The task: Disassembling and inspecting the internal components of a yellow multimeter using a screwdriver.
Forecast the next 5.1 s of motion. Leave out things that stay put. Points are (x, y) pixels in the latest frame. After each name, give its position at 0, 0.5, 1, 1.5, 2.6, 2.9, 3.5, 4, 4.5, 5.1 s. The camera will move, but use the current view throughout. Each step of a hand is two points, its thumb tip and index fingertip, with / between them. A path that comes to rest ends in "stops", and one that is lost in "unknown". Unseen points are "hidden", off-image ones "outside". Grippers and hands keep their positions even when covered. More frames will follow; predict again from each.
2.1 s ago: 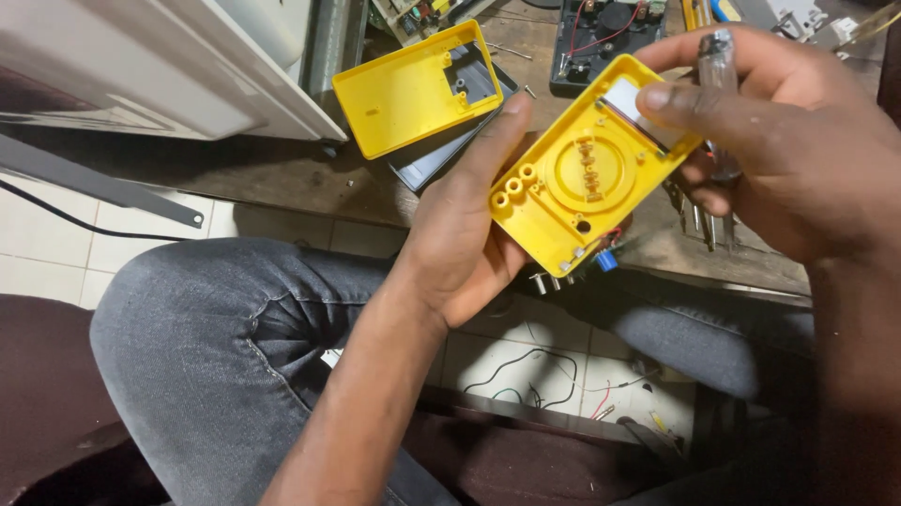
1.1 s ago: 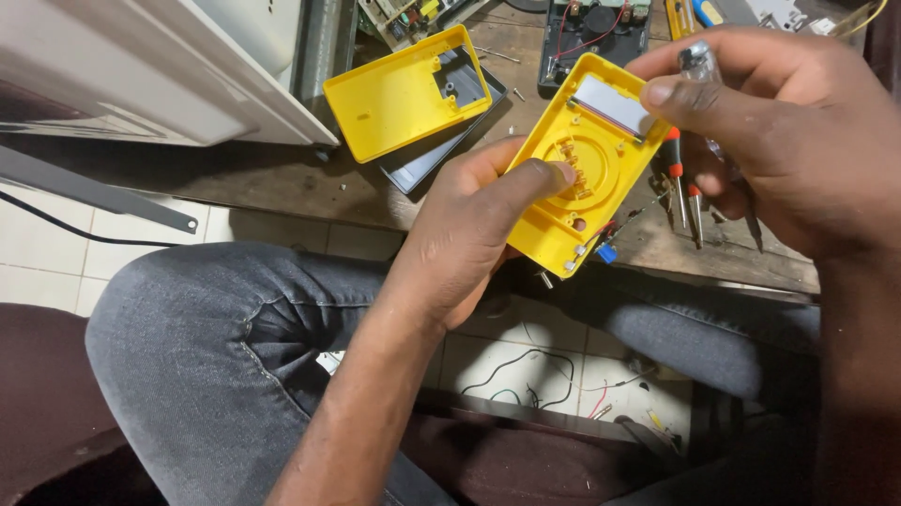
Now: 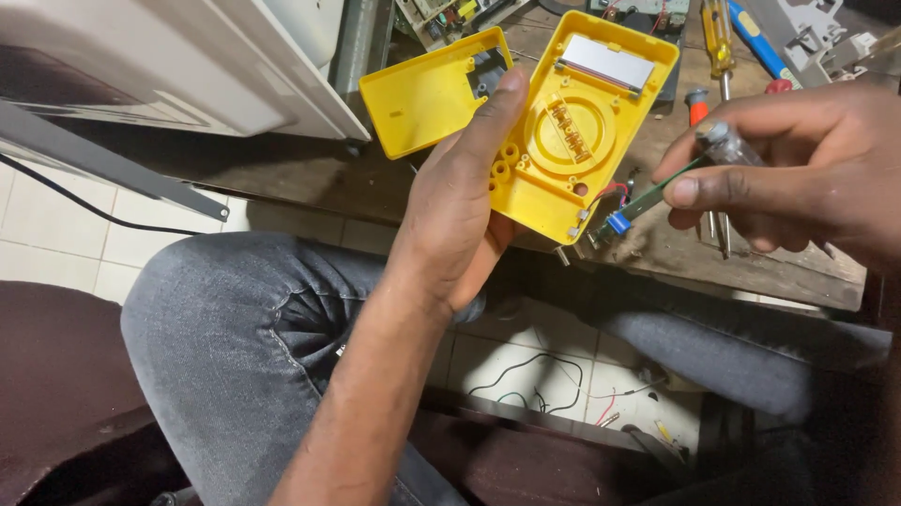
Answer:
yellow multimeter front housing with display: (577, 129) (583, 129) (586, 129) (598, 138) (606, 133) (606, 133) (604, 133) (605, 134) (599, 157) (596, 163)
green circuit board: (652, 198) (693, 234) (678, 224) (652, 216) (647, 247) (646, 239) (637, 195) (636, 175) (624, 182) (616, 181)
clear-handled tester screwdriver: (746, 162) (778, 145) (764, 149) (762, 172) (774, 194) (780, 195) (741, 137) (760, 119) (745, 126) (743, 125)
left hand: (517, 82)/(563, 80) (524, 92)/(565, 92) (529, 96)/(571, 92) (539, 103)/(586, 105) (546, 104)/(594, 99) (545, 107)/(594, 98) (547, 100)/(597, 99) (544, 100)/(591, 88) (557, 108)/(595, 119) (568, 118)/(627, 120)
right hand: (668, 194)/(659, 177) (685, 189)/(692, 193) (704, 202)/(693, 195) (723, 272)/(697, 202) (716, 261)/(712, 250) (723, 261)/(716, 255) (692, 182)/(670, 160) (705, 155)/(695, 143) (683, 156)/(675, 149) (673, 147)/(672, 139)

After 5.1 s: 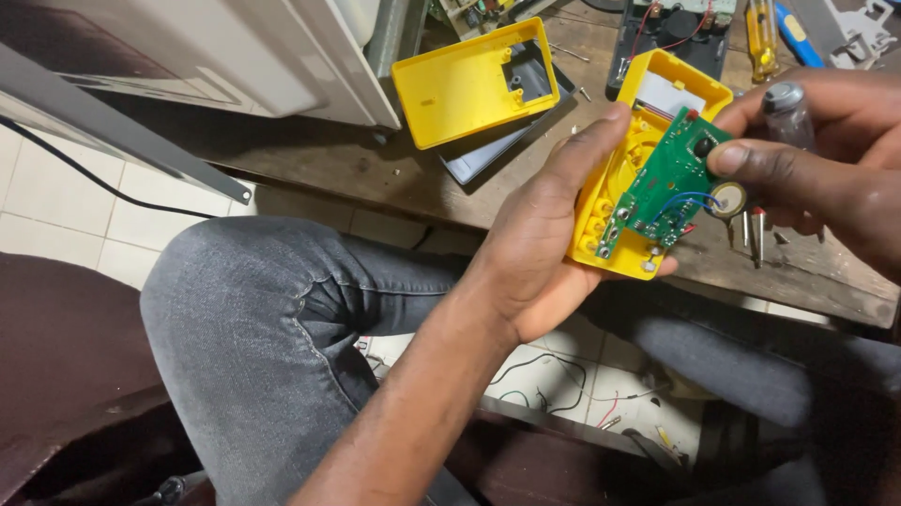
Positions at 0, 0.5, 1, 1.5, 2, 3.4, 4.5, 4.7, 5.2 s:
yellow multimeter front housing with display: (643, 163) (653, 167) (651, 162) (646, 163) (647, 165) (644, 179) (632, 206) stops
green circuit board: (669, 183) (668, 173) (652, 158) (649, 152) (644, 158) (639, 183) (634, 205) stops
clear-handled tester screwdriver: (793, 132) (786, 125) (784, 113) (794, 105) (779, 105) (781, 142) (727, 171) (718, 171) (762, 170)
left hand: (622, 115)/(677, 121) (618, 118)/(676, 128) (666, 200)/(662, 138) (661, 194)/(672, 141) (660, 197)/(662, 144) (607, 202)/(600, 131) (598, 211)/(612, 205) (628, 219)/(608, 208) (618, 255)/(612, 200)
right hand: (716, 152)/(714, 143) (700, 138)/(709, 119) (685, 121)/(705, 109) (683, 108)/(704, 111) (679, 106)/(697, 113) (678, 179)/(733, 195) (659, 205)/(730, 220) (655, 202)/(733, 202) (694, 190)/(717, 189)

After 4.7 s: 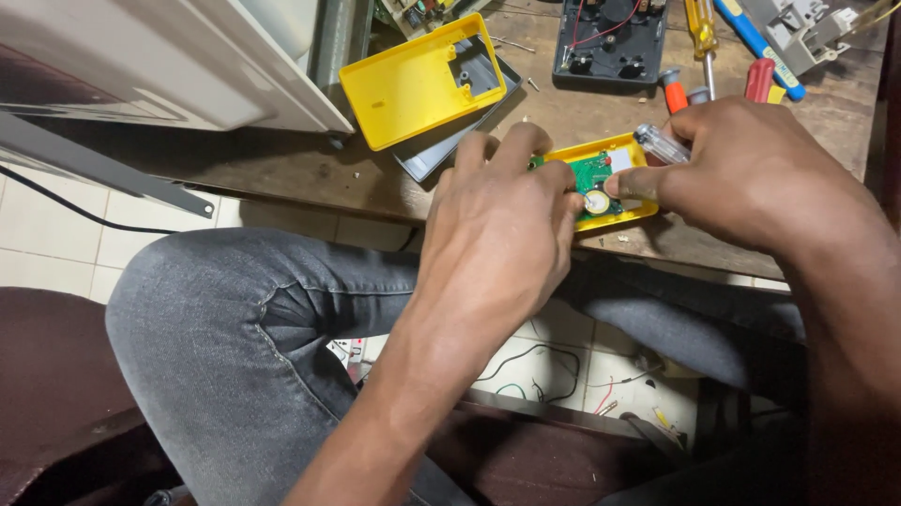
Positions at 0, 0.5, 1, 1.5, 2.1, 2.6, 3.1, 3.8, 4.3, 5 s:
clear-handled tester screwdriver: (667, 148) (687, 155) (626, 194) (615, 189) (617, 183) (616, 178) (614, 176) (600, 186) (616, 186) (611, 158)
left hand: (574, 201)/(557, 192) (571, 237)/(561, 185) (568, 234)/(558, 186) (565, 237)/(556, 190) (565, 236)/(564, 166) (570, 238)/(561, 178) (587, 229)/(559, 172) (576, 214)/(558, 170) (590, 203)/(586, 181) (600, 211)/(591, 189)
right hand: (609, 183)/(687, 177) (640, 168)/(664, 165) (624, 211)/(688, 212) (633, 199)/(663, 198) (630, 194)/(663, 191) (630, 192)/(663, 190) (626, 188)/(663, 191) (626, 197)/(661, 189) (627, 198)/(661, 191) (634, 115)/(668, 144)

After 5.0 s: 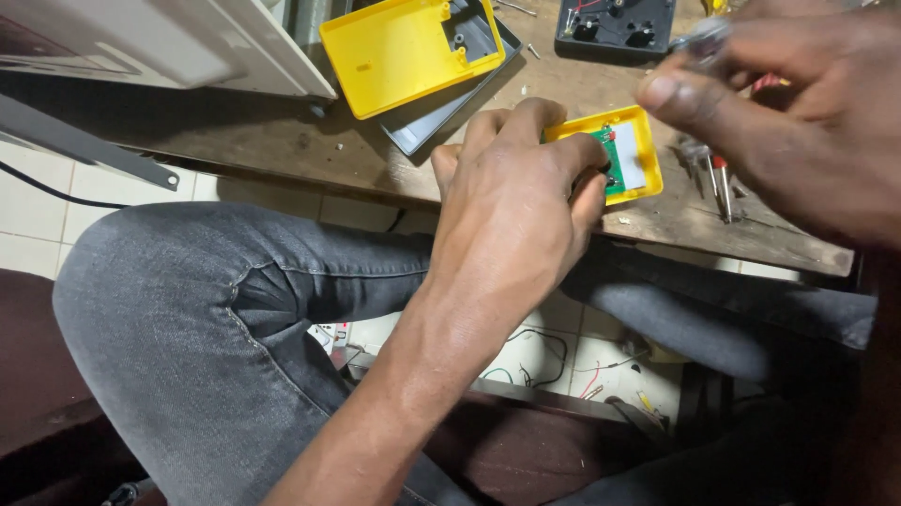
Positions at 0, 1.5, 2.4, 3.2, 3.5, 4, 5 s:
clear-handled tester screwdriver: (712, 56) (755, 144) (750, 174) stops
orange and grey precision screwdriver: (691, 152) (691, 152) (691, 152) (708, 73) (753, 35) (708, 56) (690, 66)
right hand: (645, 83)/(679, 117) (726, 88)/(742, 92) (797, 42)/(824, 65) (689, 77)/(717, 117) (765, 30)/(748, 40) (713, 64)/(701, 72) (686, 71)/(682, 78)

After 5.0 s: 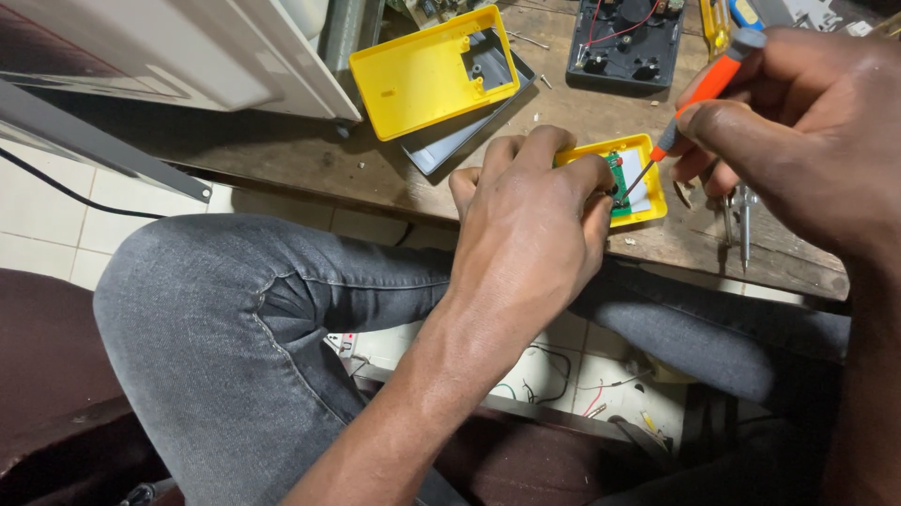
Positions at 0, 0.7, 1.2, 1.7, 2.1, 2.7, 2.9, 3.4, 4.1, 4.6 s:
orange and grey precision screwdriver: (691, 108) (680, 151) (688, 178) (688, 177) (699, 170) (687, 181) (684, 201) (684, 183) (690, 182) (703, 215)
left hand: (607, 212)/(598, 184) (609, 210)/(599, 184) (608, 212)/(599, 189) (606, 216)/(600, 190) (606, 215)/(601, 191) (612, 217)/(600, 190) (605, 242)/(604, 186) (597, 243)/(603, 185) (600, 242)/(600, 187) (602, 237)/(606, 174)
right hand: (688, 109)/(684, 115) (645, 167)/(647, 122) (649, 202)/(681, 175) (633, 168)/(720, 194) (645, 144)/(738, 194) (671, 199)/(693, 155) (654, 193)/(729, 226) (634, 190)/(732, 203) (666, 194)/(705, 167) (636, 213)/(706, 203)

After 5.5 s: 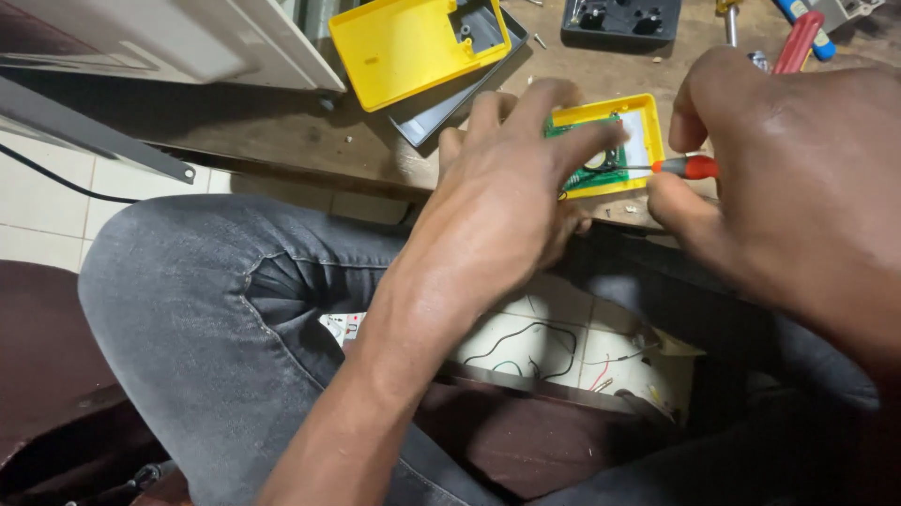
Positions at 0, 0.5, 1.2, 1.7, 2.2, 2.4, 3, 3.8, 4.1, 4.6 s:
orange and grey precision screwdriver: (687, 167) (677, 160) (654, 156) (668, 162) (705, 130) (735, 77) (696, 58) (612, 89) stops
left hand: (581, 213)/(612, 132) (551, 213)/(599, 160) (553, 213)/(601, 157) (558, 214)/(604, 162) (556, 209)/(599, 158) (579, 211)/(600, 96) (529, 222)/(539, 105) (525, 225)/(519, 140) (528, 225)/(518, 138) (530, 209)/(516, 128)
right hand: (658, 188)/(699, 143) (649, 181)/(658, 139) (669, 109)/(737, 153) (656, 189)/(680, 158) (623, 136)/(704, 138) (671, 98)/(715, 69) (702, 12)/(702, 34) (610, 59)/(627, 69) stops

